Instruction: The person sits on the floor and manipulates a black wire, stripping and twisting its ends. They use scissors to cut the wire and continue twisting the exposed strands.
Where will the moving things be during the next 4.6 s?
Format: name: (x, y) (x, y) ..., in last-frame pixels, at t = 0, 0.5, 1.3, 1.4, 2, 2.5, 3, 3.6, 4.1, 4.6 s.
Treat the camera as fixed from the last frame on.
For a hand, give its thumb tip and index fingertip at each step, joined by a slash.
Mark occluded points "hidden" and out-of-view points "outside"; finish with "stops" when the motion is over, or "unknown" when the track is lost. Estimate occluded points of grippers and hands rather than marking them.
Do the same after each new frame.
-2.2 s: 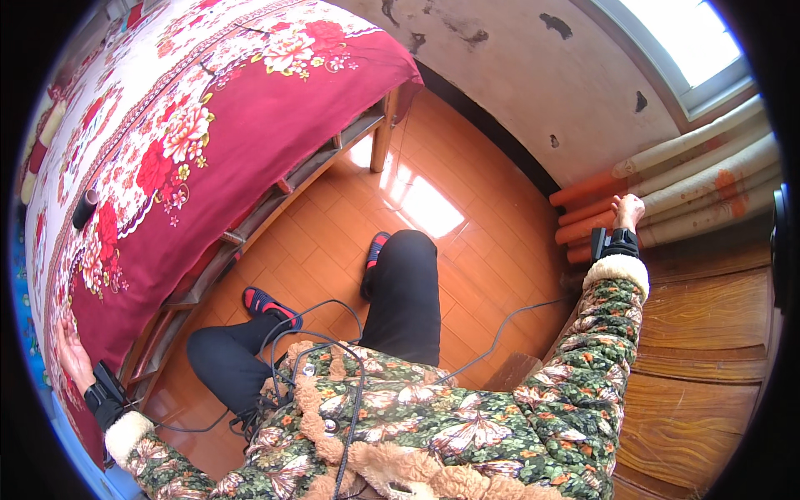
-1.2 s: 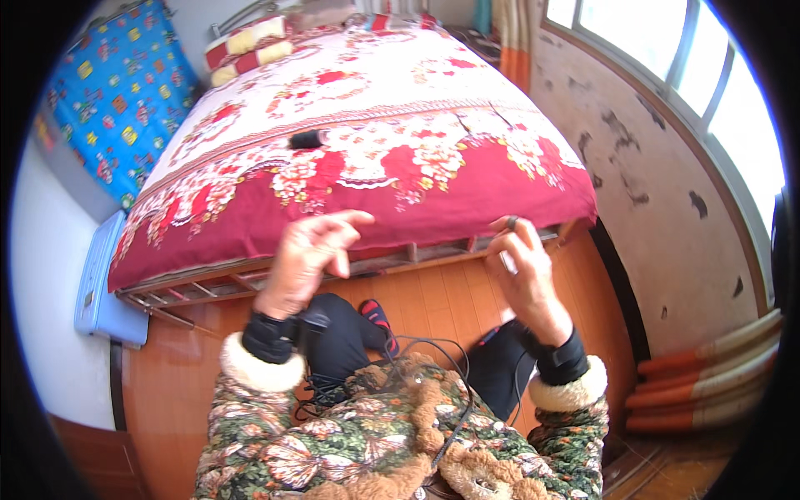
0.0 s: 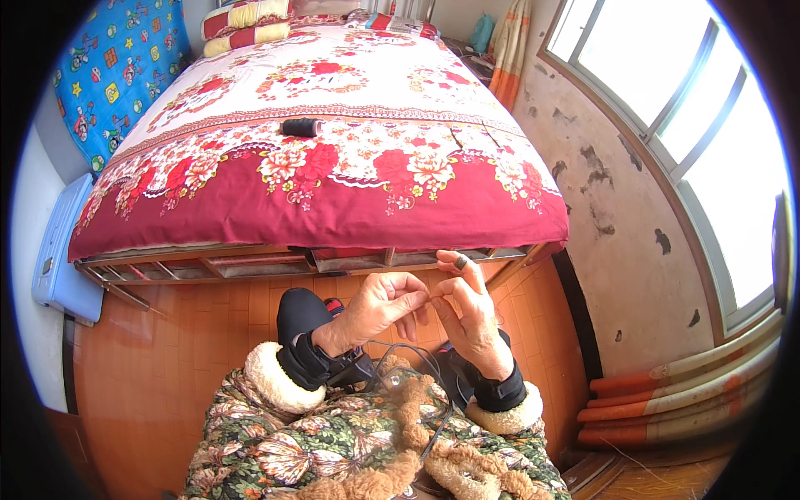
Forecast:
thin black thread: (430, 297) (439, 304) (467, 285) (468, 289) (505, 317) (547, 343) (551, 326) (492, 308) (480, 309) (483, 312)
left hand: (424, 294)/(430, 299) (431, 308)/(434, 313) (427, 277)/(428, 283) (437, 278)/(440, 285) (500, 316)/(497, 322) (529, 325)/(526, 330) (519, 309)/(517, 314) (497, 283)/(502, 290) (484, 274)/(488, 282) (489, 281)/(492, 287)
right hand: (437, 300)/(440, 293) (445, 303)/(449, 301) (494, 296)/(493, 297) (490, 296)/(492, 296) (515, 313)/(516, 314) (579, 346)/(574, 347) (582, 340)/(577, 338) (482, 327)/(482, 326) (473, 335)/(473, 337) (476, 338)/(476, 337)

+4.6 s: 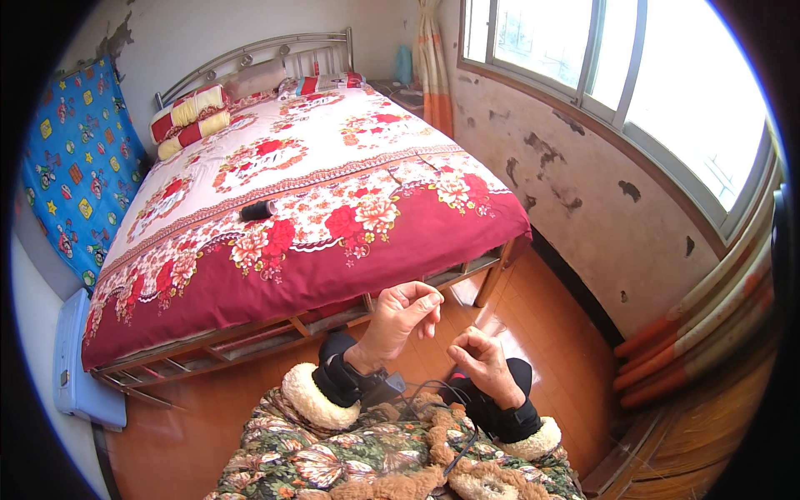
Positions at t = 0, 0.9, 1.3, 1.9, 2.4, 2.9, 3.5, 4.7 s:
thin black thread: (445, 325) (471, 328) (471, 331) (478, 329) (487, 328) (514, 298) (455, 299) (513, 298)
left hand: (435, 296)/(441, 301) (468, 331)/(472, 336) (470, 335)/(472, 341) (474, 334)/(475, 340) (476, 334)/(477, 340) (416, 299)/(416, 305) (454, 300)/(453, 304) (382, 254)/(382, 258)
right hand: (451, 350)/(451, 349) (474, 326)/(468, 321) (474, 328)/(468, 325) (492, 323)/(489, 326) (516, 320)/(510, 322) (626, 287)/(622, 285) (465, 305)/(456, 293) (655, 343)/(658, 339)

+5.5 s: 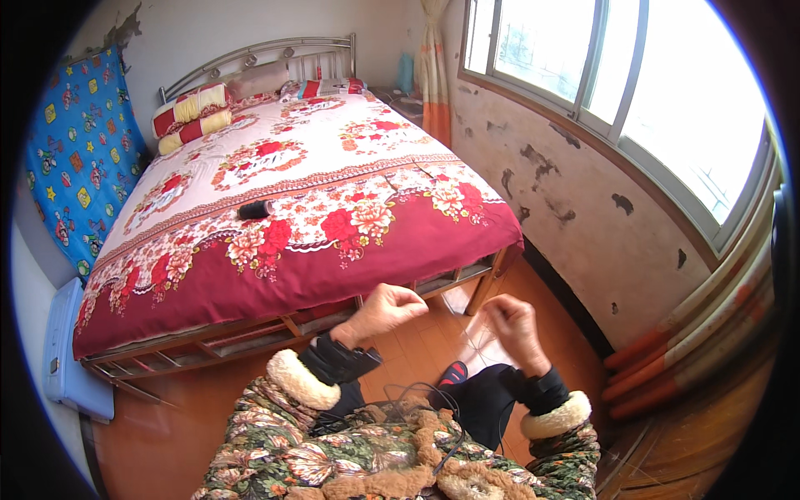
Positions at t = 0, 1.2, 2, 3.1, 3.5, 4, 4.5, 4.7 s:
thin black thread: (456, 309) (450, 308) (471, 304) (434, 325) (449, 328) (418, 328) (378, 319) (334, 329)
left hand: (423, 307)/(424, 309) (440, 310)/(441, 313) (399, 299)/(400, 303) (416, 324)/(417, 326) (418, 333)/(424, 340) (407, 318)/(419, 322) (313, 288)/(319, 293) (282, 270)/(286, 274)
right hand: (494, 306)/(491, 308) (473, 318)/(468, 301) (541, 312)/(542, 316) (447, 328)/(448, 328) (458, 318)/(459, 320) (421, 336)/(425, 333) (440, 345)/(438, 347) (418, 402)/(422, 405)

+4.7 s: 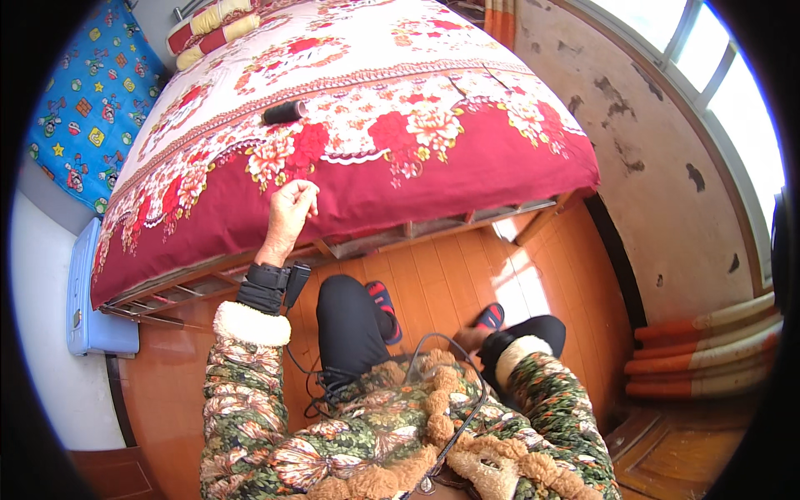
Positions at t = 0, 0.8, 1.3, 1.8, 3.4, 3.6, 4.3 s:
rimless eyeglasses: (481, 90) (481, 90) (481, 90) (481, 90) (411, 212) (422, 205) (403, 231)
left hand: (315, 188)/(320, 193) (309, 191)/(310, 196) (323, 180)/(326, 184) (324, 179)/(326, 169) (338, 268)/(354, 271) (341, 296)/(356, 294) (335, 310)/(344, 315)
right hand: (456, 341)/(458, 344) (447, 353)/(450, 358) (431, 289)/(433, 290) (499, 114)/(496, 90) unknown

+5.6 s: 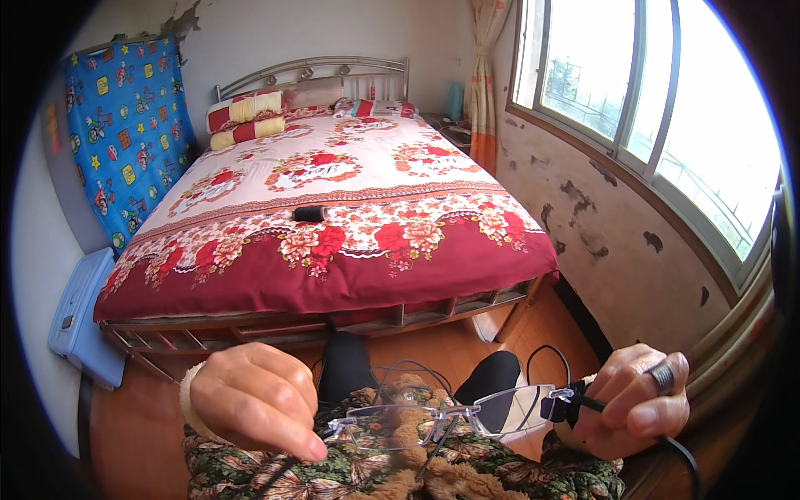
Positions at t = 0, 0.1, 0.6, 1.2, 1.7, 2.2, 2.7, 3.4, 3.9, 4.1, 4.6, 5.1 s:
thin black thread: hidden hidden hidden hidden (409, 310) (406, 324) (412, 329) (430, 362) (449, 317) (452, 308) (449, 305) (446, 303)
rimless eyeglasses: (452, 419) (454, 427) outside (654, 499) hidden hidden hidden hidden hidden hidden hidden hidden
left hand: (307, 454)/(319, 444) (298, 470)/(319, 462) outside outside (380, 302)/(380, 269) (402, 321)/(408, 306) (408, 332)/(408, 336) (407, 428)/(417, 423) (412, 356)/(420, 350) (412, 323)/(419, 318) (407, 321)/(413, 316) (406, 343)/(412, 344)
right hand: (623, 425)/(630, 417) (628, 441)/(631, 438) unknown

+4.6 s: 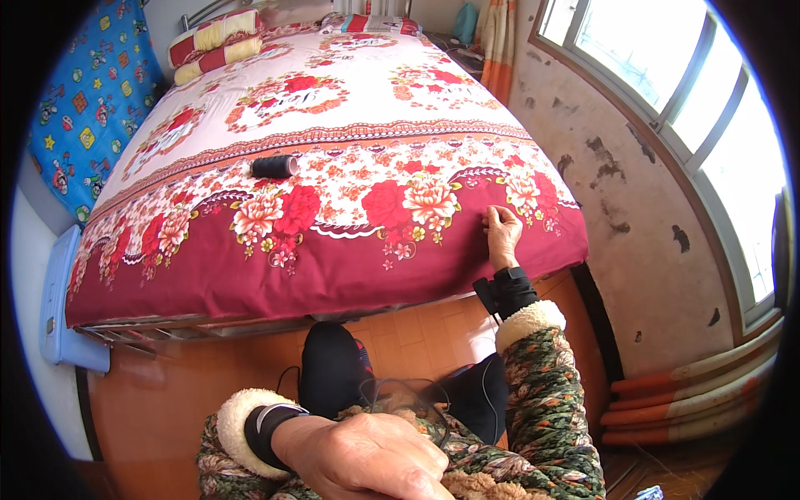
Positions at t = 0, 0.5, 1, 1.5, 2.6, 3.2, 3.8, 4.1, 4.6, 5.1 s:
thin black thread: (470, 344) (475, 381) (439, 366) (444, 389) (487, 398) (556, 399) (590, 394) (588, 406) (596, 394) (537, 365)
left hand: outside outside (405, 405)/(405, 406) (438, 390)/(443, 389) (477, 402)/(476, 401) (547, 386)/(542, 388) (550, 369)/(547, 370) (555, 364)/(553, 366) (552, 374)/(548, 377) (510, 350)/(508, 349)
right hand: (490, 207)/(487, 207) (496, 240)/(490, 240) (464, 344)/(458, 342) (452, 398)/(457, 392) (503, 391)/(496, 390) (614, 445)/(612, 443) outside outside outside outside

